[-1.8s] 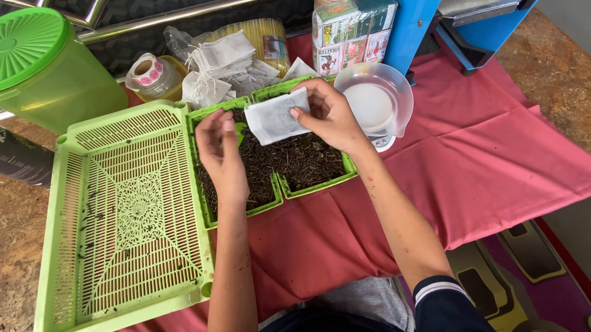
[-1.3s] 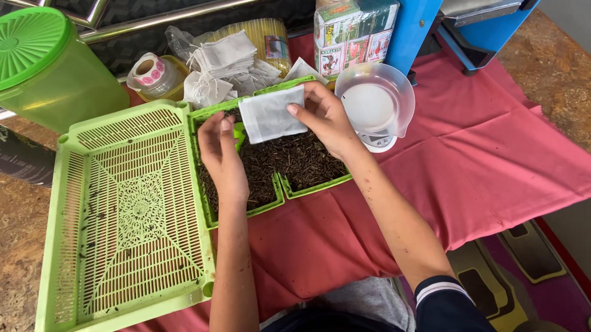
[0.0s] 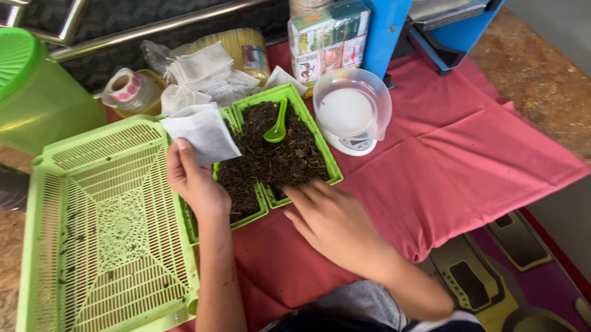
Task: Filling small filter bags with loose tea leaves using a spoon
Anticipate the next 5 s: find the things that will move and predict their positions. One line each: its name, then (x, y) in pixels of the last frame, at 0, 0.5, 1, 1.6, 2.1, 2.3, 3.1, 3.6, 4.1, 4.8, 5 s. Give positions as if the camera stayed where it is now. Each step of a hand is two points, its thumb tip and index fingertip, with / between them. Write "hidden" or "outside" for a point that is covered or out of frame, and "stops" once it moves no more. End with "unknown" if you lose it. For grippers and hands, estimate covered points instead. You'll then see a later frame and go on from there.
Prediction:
white digital scale with clear bowl: (351, 111) (360, 110) (357, 109) (370, 144) (368, 145) (367, 144) (373, 138) (378, 137) (376, 139) (375, 136) (370, 137)
left hand: (180, 145)/(185, 138) (177, 148)/(182, 142) (176, 148)/(181, 143) (182, 146)/(187, 146) (181, 147)/(185, 147) (181, 149)/(186, 150) (182, 148)/(188, 148) (180, 148)/(185, 151) (178, 150)/(181, 151) (179, 149)/(183, 149) (185, 147)/(192, 147)
right hand: (291, 215)/(283, 194) (340, 158)/(377, 124) (343, 151)/(373, 127) (352, 190)/(392, 157) (356, 193)/(397, 157) (352, 191)/(393, 155) (362, 186)/(396, 156) (363, 185)/(404, 146) (466, 149)/(489, 134) (378, 169)/(375, 166) (372, 170)/(370, 168)

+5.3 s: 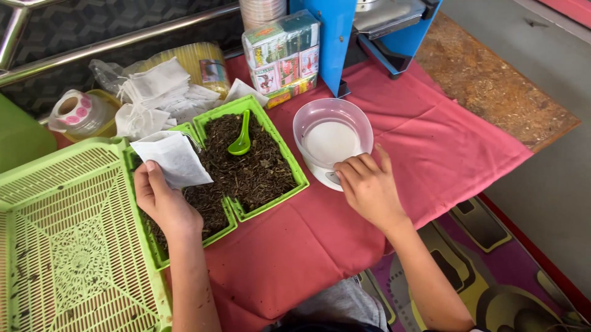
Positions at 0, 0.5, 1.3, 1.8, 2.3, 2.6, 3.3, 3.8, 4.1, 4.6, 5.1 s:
white filter bag filled with tea: (172, 160) (201, 157) (188, 156) (189, 157) (190, 158) (190, 158) (214, 156) (341, 119) (327, 119) stops
left hand: (148, 167)/(157, 165) (174, 162)/(186, 158) (163, 162)/(173, 160) (163, 163)/(172, 161) (165, 165)/(173, 160) (165, 163)/(174, 160) (185, 155)/(195, 155) (326, 115)/(318, 114) (311, 116)/(299, 105) (264, 106)/(276, 104) (269, 107)/(281, 106)
right hand: (337, 171)/(337, 170) (354, 173)/(362, 152) (359, 183)/(366, 165) (400, 168)/(403, 163) (399, 166)/(401, 163) (400, 166)/(399, 163) (398, 171)/(391, 170) (353, 105)/(353, 100) (336, 100)/(336, 95) (396, 98)/(384, 103) (398, 98)/(383, 104)

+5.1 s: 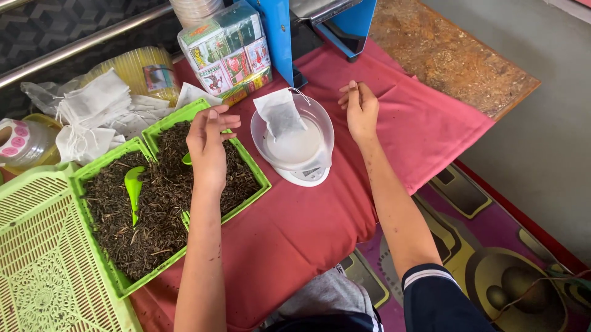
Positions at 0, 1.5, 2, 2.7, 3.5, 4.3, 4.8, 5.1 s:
white filter bag filled with tea: (280, 113) (137, 174) (136, 175) (148, 183) (160, 173) (149, 151) (136, 160) (136, 159)
left hand: (211, 113)/(226, 108) (166, 183)/(139, 157) (146, 197)/(151, 184) (154, 195)/(153, 189) (168, 193)/(165, 186) (152, 196)/(156, 190) (134, 199)/(140, 191) (140, 198)/(142, 190)
right hand: (353, 83)/(340, 91) (155, 140)/(150, 139) (174, 181)/(167, 175) (169, 188)/(161, 179) (165, 186)/(168, 181) (181, 171)/(184, 171) (179, 183)/(177, 180) (181, 181)/(178, 179)

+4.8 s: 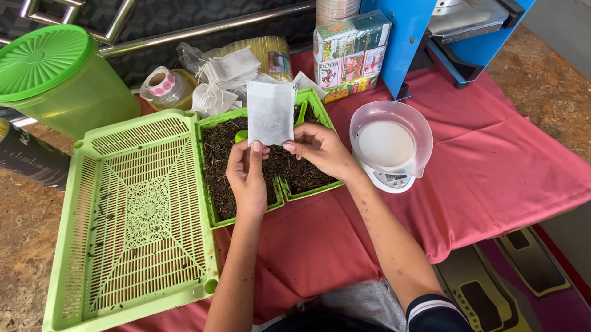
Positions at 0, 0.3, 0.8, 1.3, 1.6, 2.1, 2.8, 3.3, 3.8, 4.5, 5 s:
white filter bag filled with tea: (271, 113) (271, 113) (274, 123) (281, 130) (279, 135) (274, 135) (269, 126) (269, 126) (276, 131) (277, 139) (264, 138)
left hand: (255, 145)/(260, 141) (259, 146)/(261, 140) (276, 149)/(271, 139) (280, 151)/(274, 140) (275, 149)/(270, 138) (274, 150)/(270, 141) (280, 151)/(273, 138) (280, 152)/(274, 141) (273, 151)/(270, 143) (272, 151)/(271, 145) (259, 147)/(261, 141)

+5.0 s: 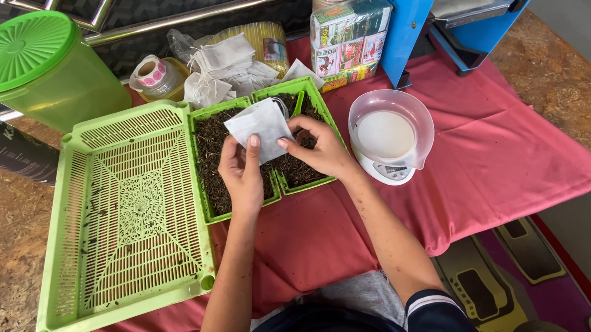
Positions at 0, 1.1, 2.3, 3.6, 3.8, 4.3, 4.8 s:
white filter bag filled with tea: (260, 130) (253, 107) (267, 122) (269, 132) (274, 131) (277, 127) (261, 139)
left hand: (254, 140)/(256, 134) (258, 140)/(262, 137) (267, 146)/(245, 115) (274, 145)/(268, 140) (281, 149)/(271, 141) (271, 143)/(269, 130) (244, 139)/(249, 144)
right hand: (281, 144)/(278, 135) (284, 132)/(280, 132) (279, 141)/(274, 110) (279, 138)/(272, 127) (282, 127)/(274, 122) (285, 123)/(279, 121) (275, 144)/(270, 135)

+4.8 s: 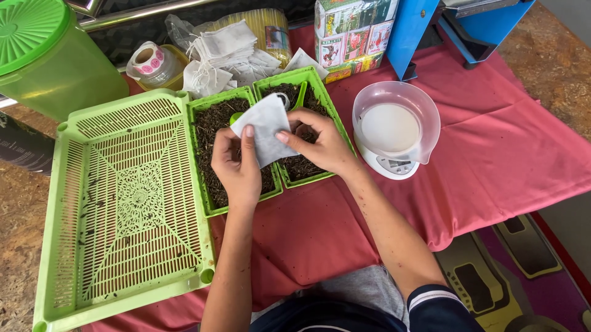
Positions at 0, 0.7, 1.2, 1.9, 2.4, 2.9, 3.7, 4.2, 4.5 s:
white filter bag filled with tea: (266, 130) (276, 92) (286, 95) (278, 113) (186, 111) (177, 107) (164, 103) stops
empty white filter bag: (228, 40) (228, 40) (228, 40) (228, 40) (228, 40) (228, 40) (218, 37) (222, 29) (223, 29)
left hand: (248, 130)/(252, 135) (270, 132)/(276, 132) (273, 132)/(274, 123) (268, 134)/(262, 129) (180, 124)/(170, 125) (169, 118)/(164, 118) (198, 73)/(183, 54) (212, 53)/(213, 47) (204, 28)/(199, 21)
right hand: (280, 136)/(275, 126) (294, 117)/(291, 119) (289, 119)/(287, 111) (283, 118)/(279, 104) (185, 106)/(191, 104) (177, 101)/(183, 97) (241, 52)/(233, 33) (236, 48)/(235, 36) (227, 33)/(228, 26)

